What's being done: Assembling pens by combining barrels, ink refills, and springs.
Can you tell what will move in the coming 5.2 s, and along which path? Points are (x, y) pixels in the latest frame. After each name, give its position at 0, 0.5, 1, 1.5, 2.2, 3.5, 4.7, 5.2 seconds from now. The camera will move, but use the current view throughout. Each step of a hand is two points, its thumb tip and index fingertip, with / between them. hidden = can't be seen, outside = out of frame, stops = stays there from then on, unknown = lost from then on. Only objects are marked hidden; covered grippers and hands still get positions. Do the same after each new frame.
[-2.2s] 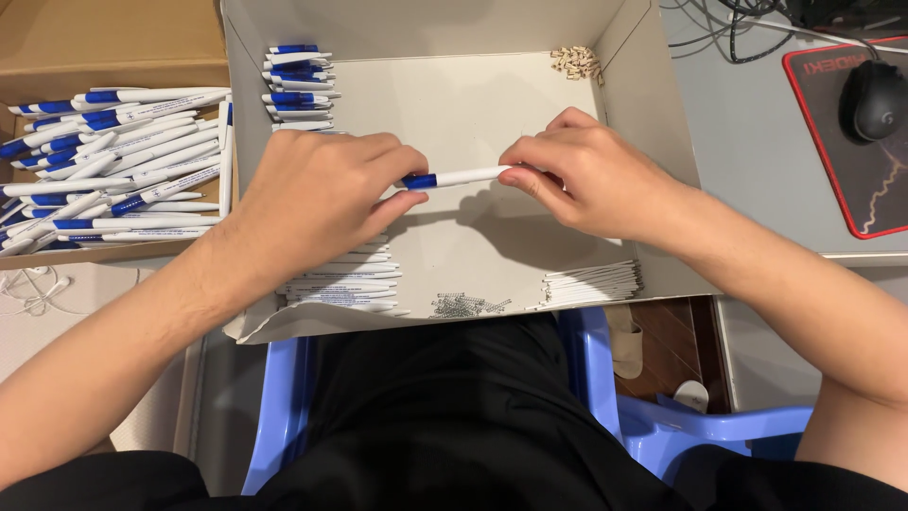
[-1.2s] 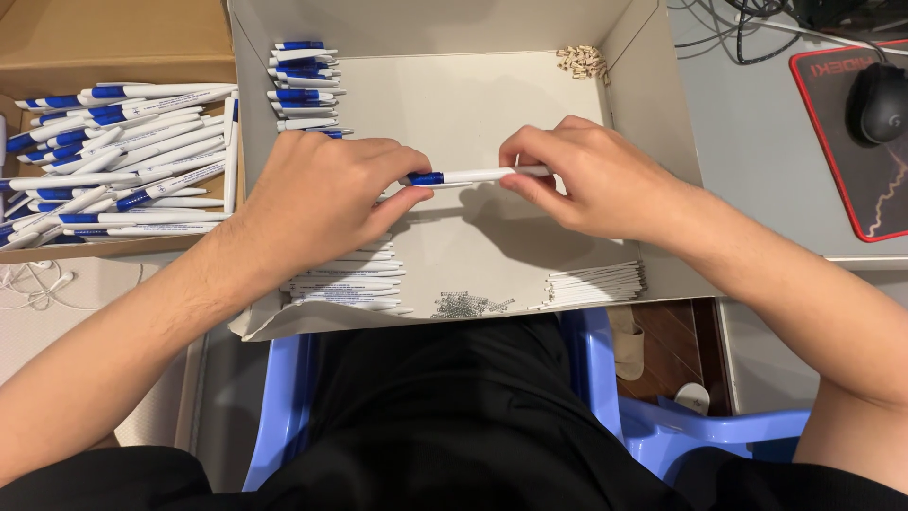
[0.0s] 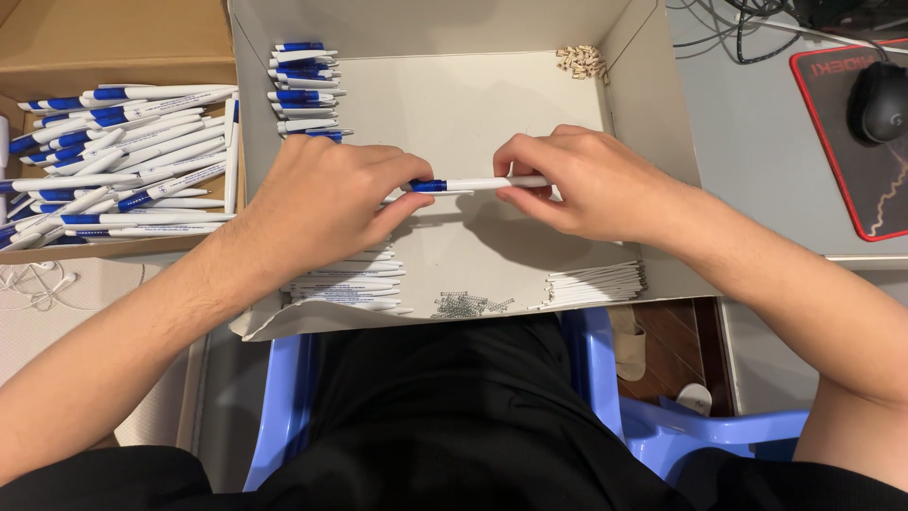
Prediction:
white pen barrel: (498, 183) (499, 182) (496, 184) (492, 185) (500, 186) (510, 176) (511, 176) (518, 204)
blue pen top with white clip: (426, 186) (426, 185) (428, 187) (427, 187) (430, 188) (439, 180) (357, 184) (358, 179)
thin white ink refill: hidden hidden hidden hidden hidden hidden (450, 181) (470, 211)
left hand: (429, 194)/(419, 180) (429, 195)/(419, 180) (431, 195)/(421, 180) (430, 196)/(420, 181) (430, 198)/(422, 183) (423, 188)/(427, 172) (341, 203)/(366, 177) (343, 196)/(365, 172)
right hand: (505, 193)/(507, 178) (503, 192)/(504, 182) (504, 190)/(502, 183) (504, 188)/(501, 185) (504, 195)/(504, 188) (510, 193)/(508, 172) (509, 186)/(503, 176) (520, 211)/(525, 205)

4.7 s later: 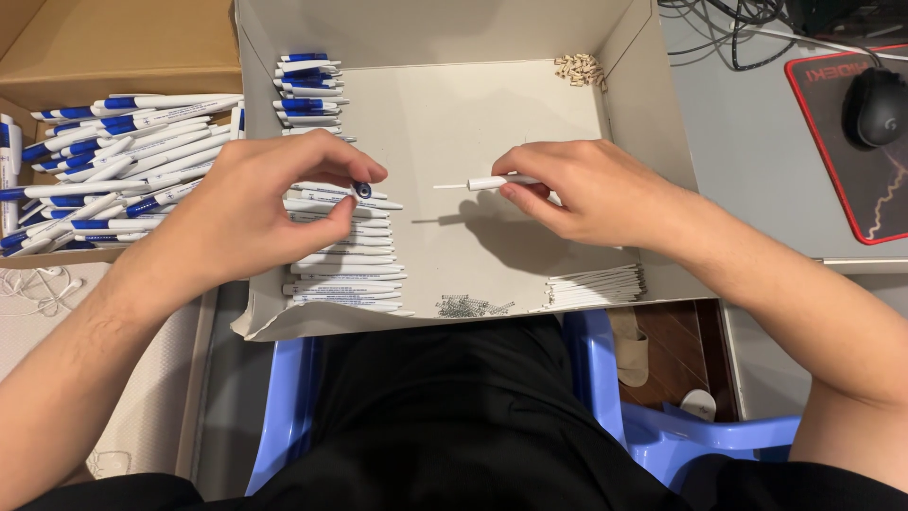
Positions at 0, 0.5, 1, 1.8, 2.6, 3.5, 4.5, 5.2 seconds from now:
white pen barrel: (511, 180) (518, 208) (519, 213) hidden (533, 212) (533, 212) (513, 220) (544, 189)
blue pen top with white clip: (360, 189) (362, 184) (372, 175) (460, 181) (374, 106) hidden hidden hidden
thin white ink refill: (451, 186) (471, 216) (471, 222) hidden (473, 223) (473, 223) hidden (414, 208)
small beige click plunger: hidden hidden hidden (474, 214) (504, 162) hidden hidden hidden
left hand: (345, 207)/(369, 182) (347, 200)/(368, 177) (360, 191)/(377, 173) (438, 178)/(476, 166) (348, 116)/(378, 92) (258, 71)/(269, 75) (472, 209)/(465, 218) (360, 206)/(348, 220)
right hand: (509, 190)/(503, 181) (520, 215)/(525, 209) (518, 217)/(521, 204) (482, 180)/(450, 206) (502, 154)/(494, 167) (593, 59)/(576, 72) (518, 227)/(532, 223) (547, 200)/(550, 188)

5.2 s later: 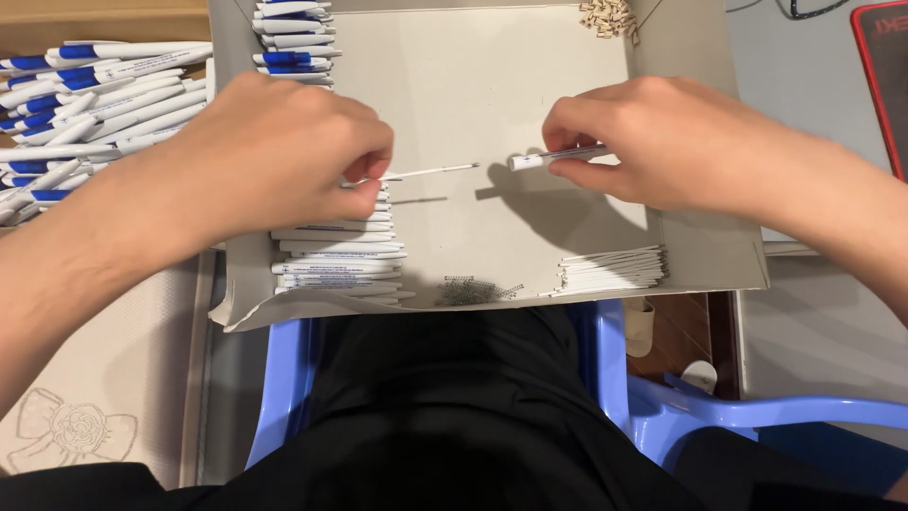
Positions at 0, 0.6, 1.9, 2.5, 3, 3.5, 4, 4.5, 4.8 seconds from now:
white pen barrel: (562, 155) (488, 169) (352, 149) (346, 156) (368, 164) (356, 161) (356, 161) hidden hidden
thin white ink refill: (411, 175) (433, 150) (504, 90) (509, 86) (512, 96) (509, 97) (515, 92) (466, 126) (415, 98)
left hand: (350, 173)/(336, 189) (394, 142)/(373, 152) (253, 130)/(277, 148) (248, 144)/(274, 175) (304, 146)/(319, 163) (277, 139)/(297, 163) (360, 123)/(341, 117) (449, 131)/(438, 132) (383, 105)/(372, 111)
right hand: (565, 167)/(568, 153) (492, 181)/(494, 175) (537, 125)/(530, 120) (550, 118)/(539, 117) (551, 123)/(538, 124) (552, 123)/(538, 124) (563, 123)/(540, 128) (556, 132)/(531, 136) (544, 154)/(527, 155)

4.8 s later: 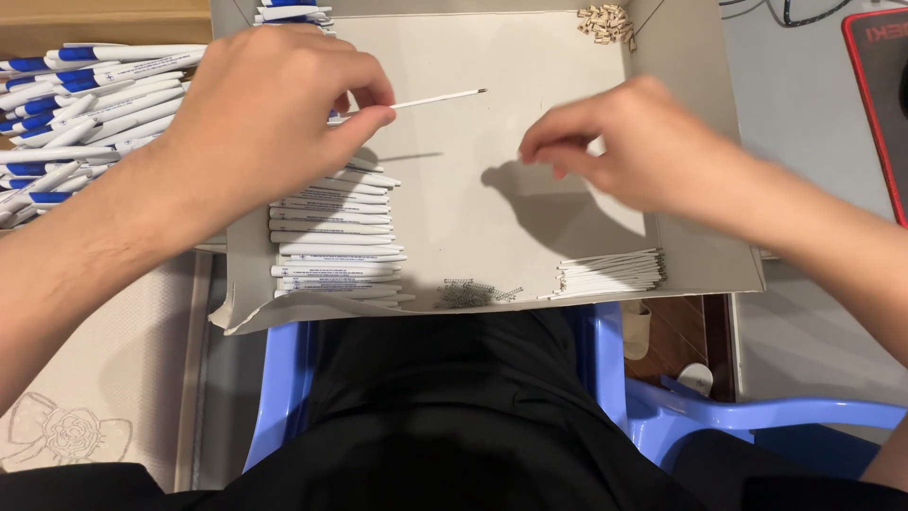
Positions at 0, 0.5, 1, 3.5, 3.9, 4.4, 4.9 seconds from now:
thin white ink refill: (414, 104) (424, 138) (439, 152) hidden hidden hidden hidden
white pen barrel: hidden hidden hidden (340, 56) (518, 142) (514, 132) (506, 143)
blue pen top with white clip: hidden hidden hidden hidden (450, 148) (426, 135) (434, 147)
left hand: (383, 110)/(371, 116) (398, 137)/(386, 145) (410, 150)/(399, 157) (222, 80)/(266, 40) (462, 168)/(476, 133) (429, 150)/(415, 135) (434, 152)/(391, 158)
right hand: (541, 158)/(525, 159) (483, 251)/(480, 263) (482, 217)/(448, 219) (567, 121)/(550, 94) (515, 155)/(499, 144) (520, 149)/(505, 136) (531, 143)/(537, 168)

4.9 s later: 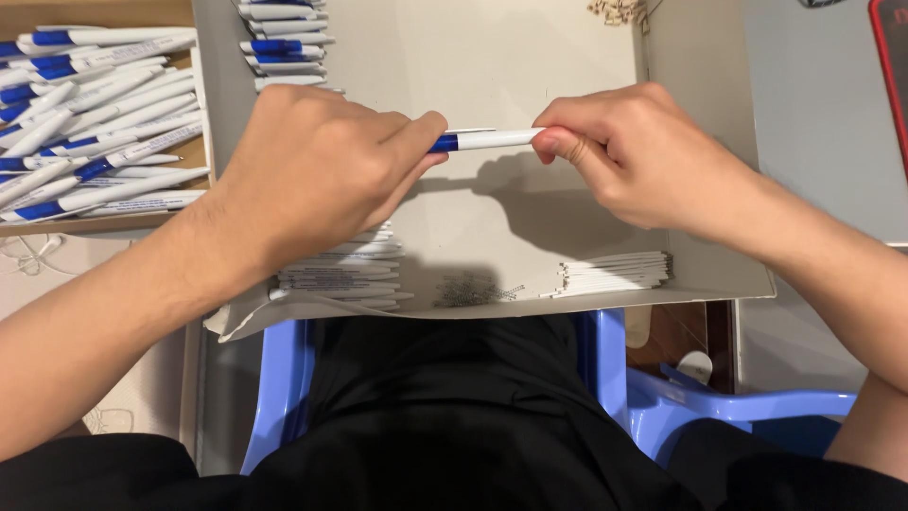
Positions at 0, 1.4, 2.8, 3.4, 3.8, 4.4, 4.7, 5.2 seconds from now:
white pen barrel: (518, 138) (523, 130) (528, 143) (515, 146) (528, 146) (528, 143) (528, 150) (541, 136)
blue pen top with white clip: (441, 142) (437, 140) (443, 150) (445, 152) (445, 156) (447, 156) (444, 160) (425, 142)
left hand: (441, 148)/(395, 154) (436, 141)/(386, 158) (440, 155)/(397, 162) (441, 158)/(399, 164) (438, 163)/(407, 164) (422, 150)/(407, 164) (421, 148)/(382, 183) (424, 146)/(418, 137)
right hand: (545, 138)/(550, 165) (539, 136)/(543, 126) (530, 159)/(533, 136) (525, 154)/(511, 139) (525, 159)/(527, 145) (533, 160)/(548, 139) (526, 165)/(554, 146) (537, 152)/(561, 131)

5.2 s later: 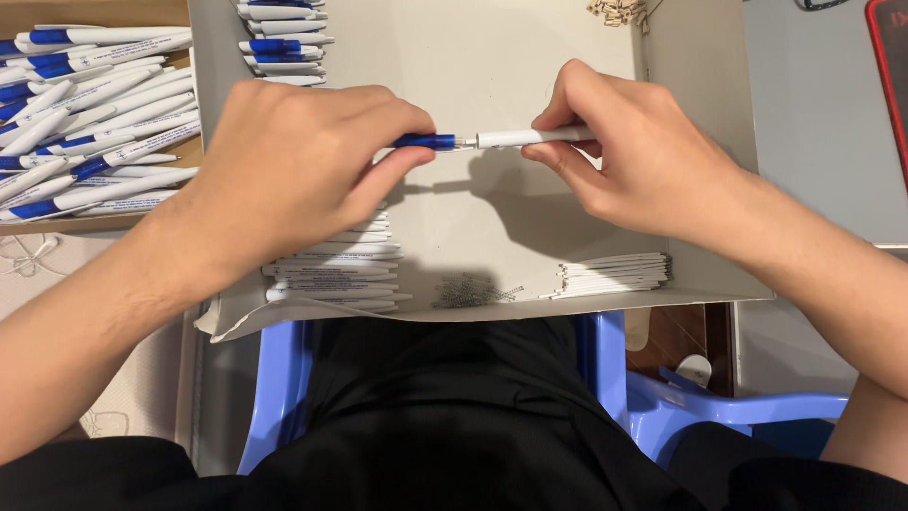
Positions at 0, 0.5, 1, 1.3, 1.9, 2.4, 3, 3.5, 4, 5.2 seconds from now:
white pen barrel: (539, 136) (538, 137) (536, 138) (563, 127) (601, 115) (517, 134) (307, 151) (303, 149) (313, 150) hidden
blue pen top with white clip: (423, 142) (376, 121) (404, 111) (335, 93) (190, 102) (128, 80) (99, 49) (122, 51) (120, 55) (224, 32)
thin white ink refill: (468, 142) (468, 146) (465, 152) (457, 133) (407, 131) (372, 91) (360, 52) (373, 60) (370, 62) (421, 62)
small metal spring: hidden hidden hidden hidden (471, 130) (437, 81) (424, 36) (439, 45) (437, 49) hidden
left hand: (422, 146)/(417, 136) (350, 143)/(361, 119) (453, 159)/(437, 134) (409, 132)/(372, 120) (301, 124)/(214, 135) (252, 101)/(153, 117) (249, 64)/(135, 97) (262, 68)/(150, 90) (261, 65)/(148, 93) (311, 49)/(250, 56)
right hand: (535, 152)/(559, 131) (534, 155)/(547, 139) (532, 159)/(541, 139) (557, 144)/(568, 127) (588, 133)/(598, 118) (532, 151)/(508, 130) (339, 159)/(332, 155) (329, 158)/(317, 153) (359, 159)/(332, 125) (517, 193)/(507, 195)

